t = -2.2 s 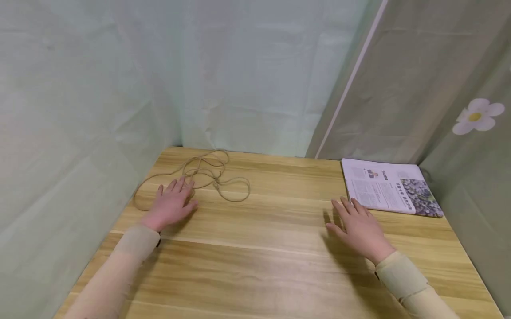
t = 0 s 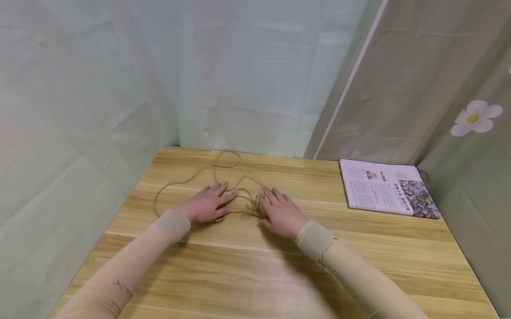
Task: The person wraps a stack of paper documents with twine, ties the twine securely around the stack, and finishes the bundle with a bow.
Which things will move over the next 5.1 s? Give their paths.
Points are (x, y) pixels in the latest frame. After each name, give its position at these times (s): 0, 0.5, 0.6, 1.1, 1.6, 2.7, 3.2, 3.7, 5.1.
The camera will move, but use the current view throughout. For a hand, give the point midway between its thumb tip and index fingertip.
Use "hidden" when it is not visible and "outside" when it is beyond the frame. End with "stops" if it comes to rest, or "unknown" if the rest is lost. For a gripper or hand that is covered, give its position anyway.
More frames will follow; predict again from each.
brown twine: (236, 189) (237, 192) (244, 194) (259, 199) (273, 193) (269, 184) (264, 196) (265, 202) (267, 204)
left hand: (224, 201) (205, 197) (197, 197) (187, 197) (181, 195) (238, 220) (201, 208) (235, 218) unknown
right hand: (250, 210) (263, 218) (272, 219) (311, 231) (342, 236) (304, 223) (329, 225) (325, 225) (354, 229)

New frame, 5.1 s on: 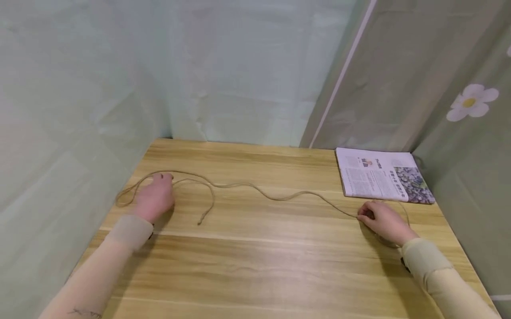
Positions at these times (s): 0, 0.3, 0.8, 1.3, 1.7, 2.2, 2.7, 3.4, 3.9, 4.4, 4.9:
brown twine: (263, 194) (263, 193) (280, 200) (281, 202) (278, 201) (278, 200) (276, 201) (276, 203) (279, 203) (280, 202) (281, 199)
right hand: (351, 217) (348, 216) (369, 215) (388, 212) (347, 212) (367, 212) (372, 213) (382, 213) (390, 212) (395, 211) (395, 211)

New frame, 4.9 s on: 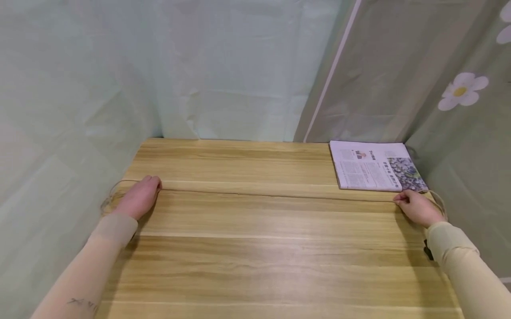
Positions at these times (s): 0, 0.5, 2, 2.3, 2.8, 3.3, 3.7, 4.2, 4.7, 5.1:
stack of folded newspapers: (376, 165) (376, 165) (376, 165) (376, 165) (376, 165) (370, 164) (347, 163) (313, 162) (290, 163) (290, 163)
left hand: (148, 188) (150, 188) (168, 186) (221, 190) (268, 213) (279, 216) (273, 212) (255, 187) (244, 176) (241, 172)
right hand: (390, 202) (389, 202) (391, 187) (397, 176) (400, 177) (390, 178) (366, 175) (329, 176) (319, 170) (322, 169)

